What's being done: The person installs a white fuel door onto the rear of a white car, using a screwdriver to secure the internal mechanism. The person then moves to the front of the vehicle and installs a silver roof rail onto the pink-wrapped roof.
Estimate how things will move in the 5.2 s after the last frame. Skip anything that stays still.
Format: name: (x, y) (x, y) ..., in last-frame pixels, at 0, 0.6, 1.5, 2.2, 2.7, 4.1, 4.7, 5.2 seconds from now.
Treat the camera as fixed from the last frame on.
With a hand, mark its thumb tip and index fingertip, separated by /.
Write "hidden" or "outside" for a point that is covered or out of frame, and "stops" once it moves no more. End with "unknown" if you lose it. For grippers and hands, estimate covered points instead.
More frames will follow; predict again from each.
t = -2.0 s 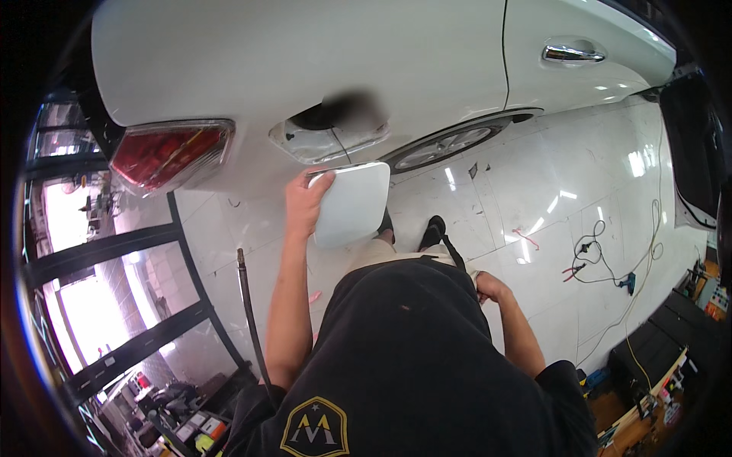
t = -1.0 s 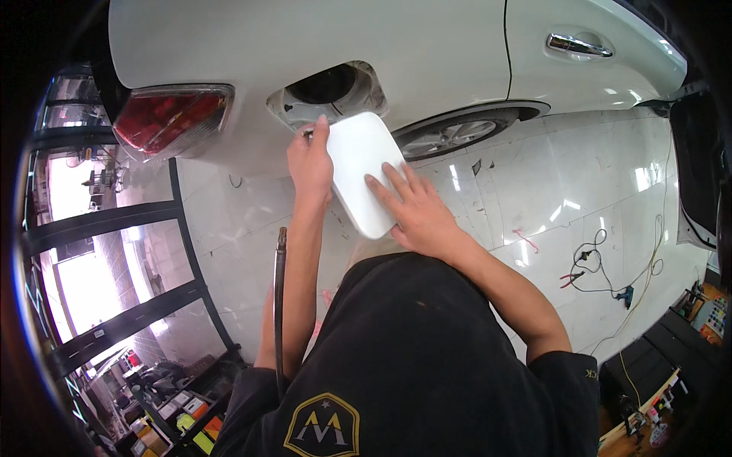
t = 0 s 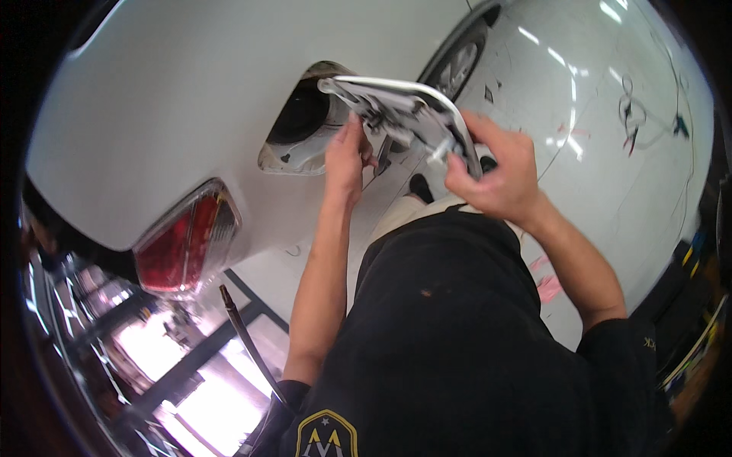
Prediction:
white fuel door: (406, 117) (387, 87) (392, 89) (388, 87) (386, 86) (343, 120) (362, 113) (392, 80)
left hand: (358, 114)/(372, 127) (347, 95)/(358, 103) (318, 74)/(327, 88) (314, 72)/(323, 87) (315, 73)/(324, 85) (316, 88)/(320, 81) (315, 74)/(326, 78) (317, 70)/(330, 86)
right hand: (454, 157)/(450, 114) (423, 131)/(422, 90) (442, 128)/(439, 88) (443, 111)/(433, 86) (439, 106)/(431, 85) (387, 168)/(381, 143) (400, 155)/(399, 127) (457, 74)/(446, 77)

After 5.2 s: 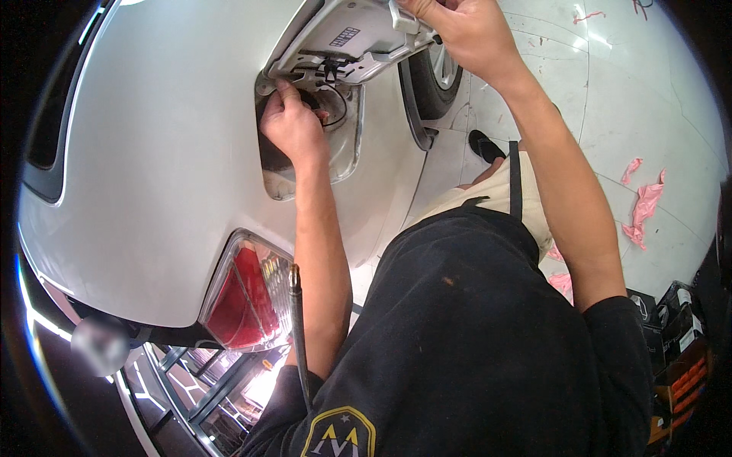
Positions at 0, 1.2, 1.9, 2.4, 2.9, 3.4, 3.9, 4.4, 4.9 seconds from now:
white fuel door: (349, 41) (415, 63) (426, 66) (437, 80) (428, 61) (443, 69) (429, 67) (433, 68) (429, 55)
small metal bolt: hidden (386, 132) hidden hidden (388, 142) (367, 129) (343, 114) (341, 119) (307, 98)
left hand: (281, 79)/(305, 86) (353, 105)/(379, 109) (361, 107)/(380, 107) (369, 115)/(381, 114) (360, 109)/(376, 113) (366, 109)/(381, 125) (361, 104)/(375, 119) (366, 110)/(372, 120) (352, 94)/(358, 106)
right hand: outside (452, 6)/(453, 20) (399, 147)/(395, 136) (397, 151)/(389, 134) (392, 129)/(384, 119) (356, 107)/(349, 100) (349, 110)/(341, 104) (343, 116)/(334, 109) (342, 100)/(334, 93)

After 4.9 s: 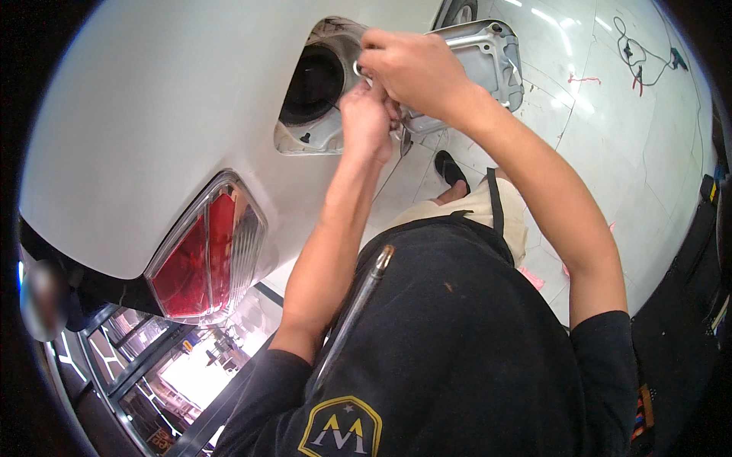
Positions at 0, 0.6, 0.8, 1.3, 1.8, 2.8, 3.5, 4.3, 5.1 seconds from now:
white fuel door: (467, 69) (443, 40) (416, 48) (418, 55) (389, 77) (391, 89) (386, 53) (389, 45) (385, 40)
small metal bolt: (343, 63) (314, 32) (316, 37) (312, 46) hidden hidden hidden hidden hidden
left hand: (384, 75)/(387, 88) (340, 42)/(351, 48) (336, 36)/(348, 62) (322, 41)/(331, 63) (305, 54)/(320, 55) (314, 77)/(313, 72) (312, 60)/(313, 65) (317, 58)/(319, 60) (315, 58)/(323, 60)
right hand: (378, 76)/(374, 67) (349, 40)/(343, 28) (488, 9)/outside (469, 61)/(474, 48) (446, 102)/(442, 72) (443, 118)/(419, 69) (441, 58)/(422, 22) (440, 41)/(403, 11) (440, 31)/(400, 6)

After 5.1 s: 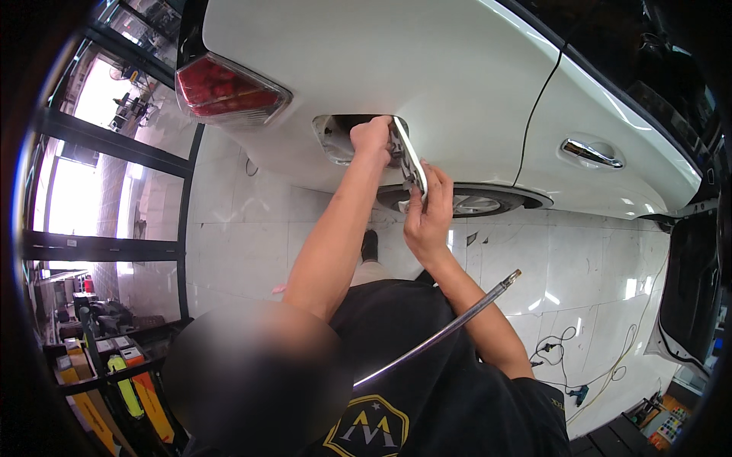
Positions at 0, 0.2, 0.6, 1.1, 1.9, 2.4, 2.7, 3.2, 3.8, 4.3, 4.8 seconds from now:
white fuel door: (408, 158) (408, 157) (407, 159) (409, 159) (408, 159) (409, 158) (411, 158) (414, 163) (414, 170) (401, 164) (389, 152)
left hand: (390, 116)/(389, 122) (387, 118)/(386, 122) (387, 118)/(385, 123) (388, 118)/(390, 125) (387, 117)/(387, 121) (386, 117)/(385, 120) (387, 116)/(385, 122) (389, 120)/(387, 123) (398, 123)/(396, 127) (392, 116)/(388, 120) (374, 107)/(382, 111)
right hand: (418, 187)/(423, 161) (417, 189)/(421, 161) (416, 191)/(421, 162) (419, 190)/(423, 163) (420, 189)/(425, 164) (420, 187)/(425, 163) (422, 187)/(428, 163) (425, 192)/(432, 167) (425, 200)/(433, 179) (400, 198)/(409, 175) (386, 195)/(399, 170)

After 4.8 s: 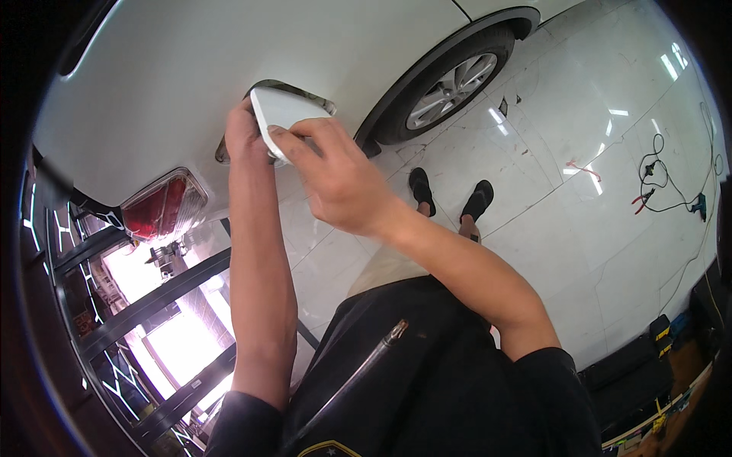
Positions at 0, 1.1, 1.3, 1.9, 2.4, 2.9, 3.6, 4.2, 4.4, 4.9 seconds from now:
right hand: (304, 167)/(277, 137) (305, 160)/(280, 128) (308, 160)/(278, 126) (312, 160)/(282, 127) (309, 158)/(280, 125) stops

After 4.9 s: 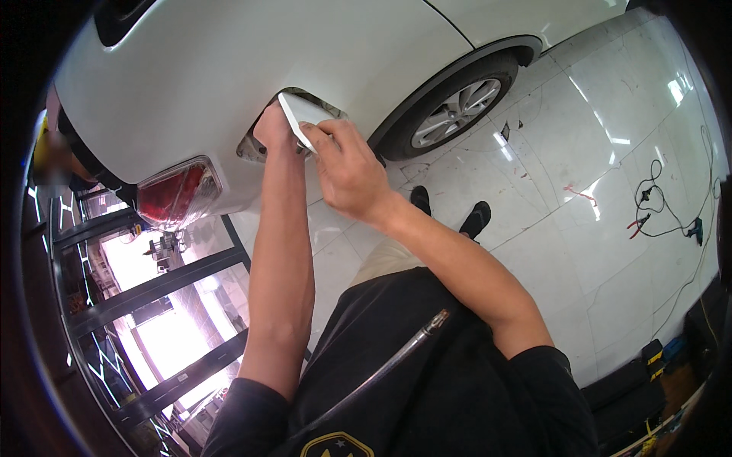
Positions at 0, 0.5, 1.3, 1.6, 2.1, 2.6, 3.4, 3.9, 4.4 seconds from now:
white fuel door: (305, 118) (304, 119) (314, 135) (311, 131) (306, 124) (309, 119) (310, 117) (312, 118) (318, 117)
left hand: (278, 95)/(287, 92) (287, 97)/(288, 96) (283, 100)/(293, 106) (286, 95)/(292, 97) (285, 97)/(288, 98) (285, 98)/(292, 96) (286, 99)/(290, 98) (288, 98)/(288, 100) (297, 96)/(294, 102)
right hand: (322, 156)/(305, 126) (323, 154)/(309, 125) (337, 177)/(307, 153) (325, 176)/(296, 149) (311, 172)/(287, 144) (320, 164)/(294, 134) (323, 156)/(297, 127) (326, 154)/(304, 128) (328, 149)/(311, 126)

